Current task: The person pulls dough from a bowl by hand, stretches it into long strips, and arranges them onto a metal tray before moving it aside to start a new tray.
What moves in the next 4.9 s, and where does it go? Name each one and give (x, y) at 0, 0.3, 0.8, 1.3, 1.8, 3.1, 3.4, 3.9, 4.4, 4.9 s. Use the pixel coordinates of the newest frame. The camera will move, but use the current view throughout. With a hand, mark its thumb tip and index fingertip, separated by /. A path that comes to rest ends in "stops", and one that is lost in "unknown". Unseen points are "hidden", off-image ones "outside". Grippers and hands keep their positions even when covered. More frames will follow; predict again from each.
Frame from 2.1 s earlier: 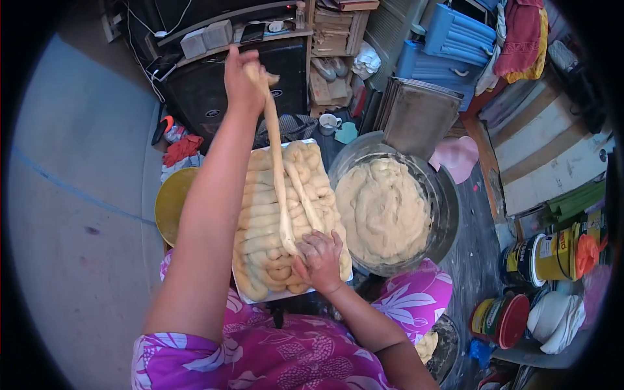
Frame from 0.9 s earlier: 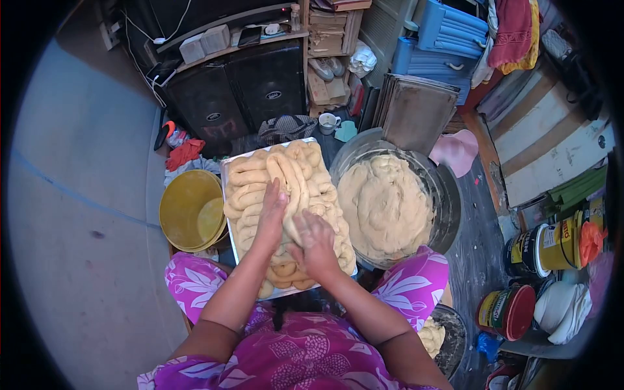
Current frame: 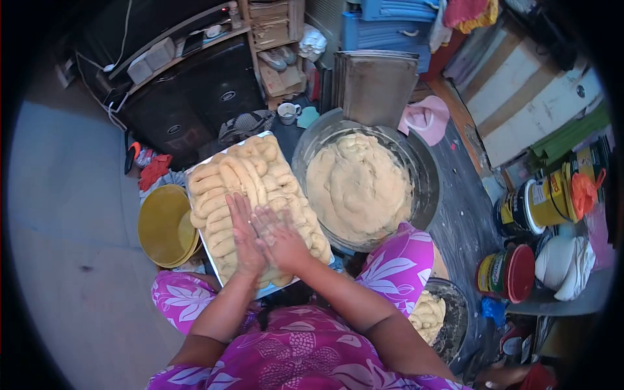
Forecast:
left hand: (229, 229)/(233, 195) (218, 205)/(242, 188) (283, 220)/(269, 188) (274, 242)/(259, 208) (206, 217)/(227, 197) (212, 224)/(231, 209) (257, 186)/(251, 165) (318, 211)/(304, 183) (344, 241)/(342, 214) (334, 225)/(331, 204)
right hand: (262, 238)/(262, 209) (276, 274)/(268, 257) (352, 216)/(352, 211) (318, 202)/(318, 191) (319, 190)/(319, 189) (239, 215)/(243, 183) (266, 272)/(254, 246) (328, 201)/(329, 190) (347, 157)/(354, 148) (362, 146)/(367, 148)

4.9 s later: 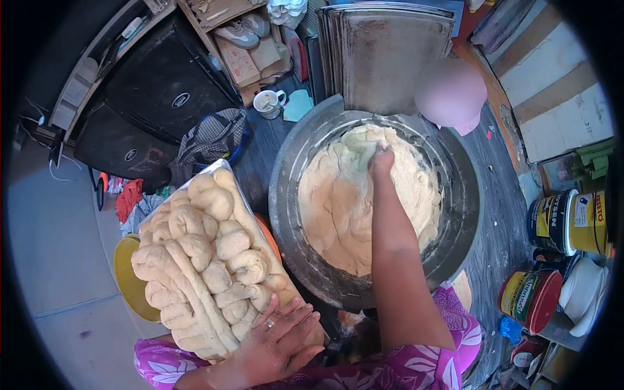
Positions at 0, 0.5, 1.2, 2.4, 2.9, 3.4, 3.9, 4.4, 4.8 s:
long thick dough rope: hidden (406, 149) (372, 190) (388, 192) (449, 202) (398, 238) (389, 254) (375, 224) (410, 254)
left hand: (319, 352)/(315, 321) (354, 289)/(351, 252) (373, 153)/(359, 144) (393, 166)/(391, 167) (450, 186)/(449, 175) (370, 220)/(363, 218) (390, 238)/(384, 215) (361, 237)/(354, 218) (371, 240)/(374, 226)
right hand: (376, 144)/(382, 144) (432, 128)/(423, 130) (412, 258)/(410, 245) (434, 245)/(433, 238) (422, 234)/(431, 212) (428, 260)/(424, 253) (406, 250)/(407, 234) (383, 238)/(385, 224) (453, 263)/(445, 252)

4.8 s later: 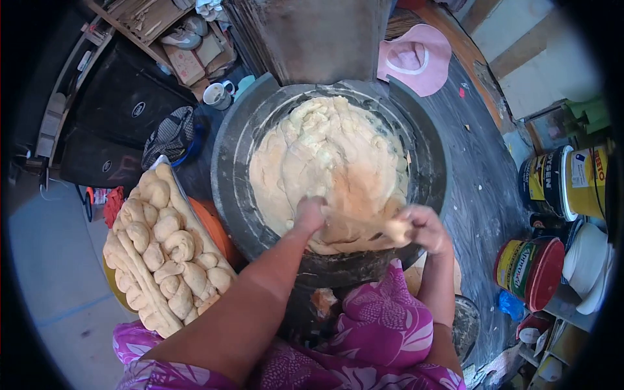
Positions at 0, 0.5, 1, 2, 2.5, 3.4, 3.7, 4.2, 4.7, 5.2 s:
long thick dough rope: (361, 226) (372, 211) (401, 190) (328, 194) (345, 211) (317, 185) (336, 197) (328, 186) (326, 187) (344, 192)
left hand: (326, 215)/(328, 200) (372, 210)/(376, 200) (352, 179)/(349, 160) (316, 175)/(299, 154) (343, 243)/(327, 214) (336, 217)/(342, 190) (336, 216)/(331, 187) (321, 232)/(310, 205) (321, 235)/(319, 221) (338, 241)/(341, 215)
right hand: (404, 235)/(394, 222) (371, 213)/(375, 190) (452, 215)/(443, 194) (349, 211)/(351, 186) (363, 216)/(363, 199) (361, 229)/(359, 214) (358, 202)/(360, 193) (352, 214)/(345, 193) (352, 218)/(346, 200) (377, 206)/(381, 198)

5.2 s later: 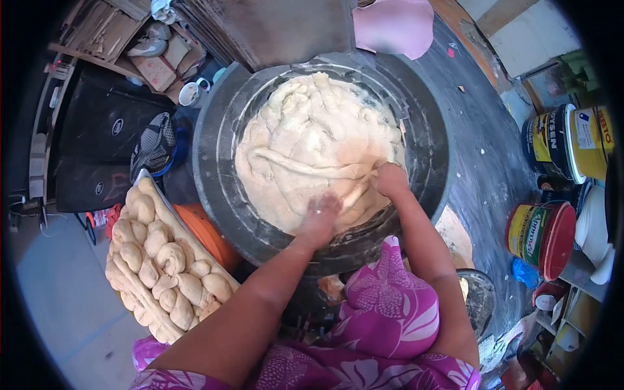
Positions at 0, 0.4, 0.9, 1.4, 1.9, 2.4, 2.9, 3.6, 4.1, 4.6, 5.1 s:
long thick dough rope: (336, 173) (330, 169) (313, 172) (309, 215) outside (188, 372) (77, 339) hidden outside outside (109, 307)
left hand: (337, 225)/(336, 197) (322, 204)/(320, 181) (334, 204)/(331, 192) (238, 222)/(304, 169) unknown
right hand: (373, 183)/(377, 174) (347, 190)/(339, 179) (333, 206)/(329, 172) (279, 186)/(300, 123) (169, 389)/(142, 302) (190, 358)/(184, 323) (271, 281)/(271, 268) (223, 369)/(219, 346) (224, 314)/(217, 298) (179, 345)/(155, 336) (182, 362)/(173, 345)

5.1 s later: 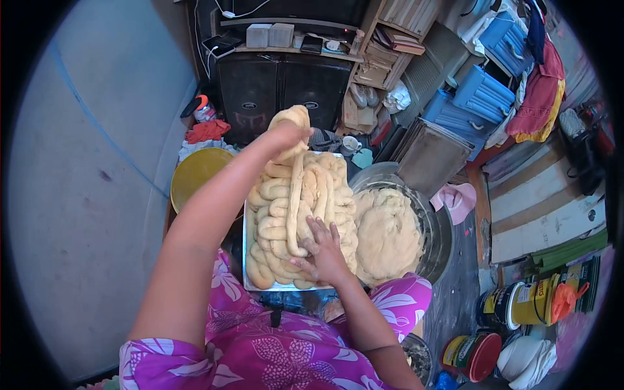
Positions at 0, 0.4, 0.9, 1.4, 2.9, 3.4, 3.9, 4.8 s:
long thick dough rope: (295, 175) (298, 174) (289, 197) (289, 224) (306, 214) (311, 222) (308, 212) (301, 213)
left hand: (314, 129)/(304, 133) (306, 113)/(296, 117) (292, 260)/(291, 237) (291, 282)/(293, 263) (319, 250)/(318, 215) (307, 237)/(302, 205) (299, 217)/(299, 193) (283, 220)/(279, 209)
right hand: (297, 259)/(303, 244) (296, 253)/(304, 242) (299, 222)/(300, 210) (271, 178)/(273, 156) (335, 207)/(337, 190) (366, 191)/(364, 176) (335, 205)/(340, 190) (318, 228)/(328, 200)

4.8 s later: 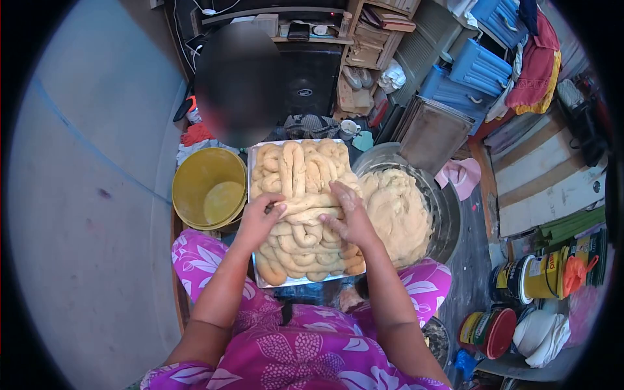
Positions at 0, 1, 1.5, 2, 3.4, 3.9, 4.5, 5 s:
metal tray piled with dough strips: (306, 212) (305, 208) (308, 211) (310, 216) (312, 223) (307, 212) (306, 220) (296, 223)
long thick dough rope: (304, 203) (302, 197) (305, 204) (313, 206) (321, 211) (320, 206) (315, 213) (301, 213)
left hand: (287, 212)/(282, 202) (246, 196)/(242, 191) (249, 212)/(259, 213) (262, 240)/(268, 244) (257, 152)/(254, 160) (228, 175)/(231, 181) (251, 157)/(253, 169) (251, 154)/(248, 173)
right hand: (323, 217)/(330, 187) (343, 189)/(351, 173) (364, 260)/(344, 255) (380, 251)/(366, 246) (365, 260)/(351, 259) (369, 238)/(367, 240) (380, 232)/(363, 234) (378, 226)/(357, 227)

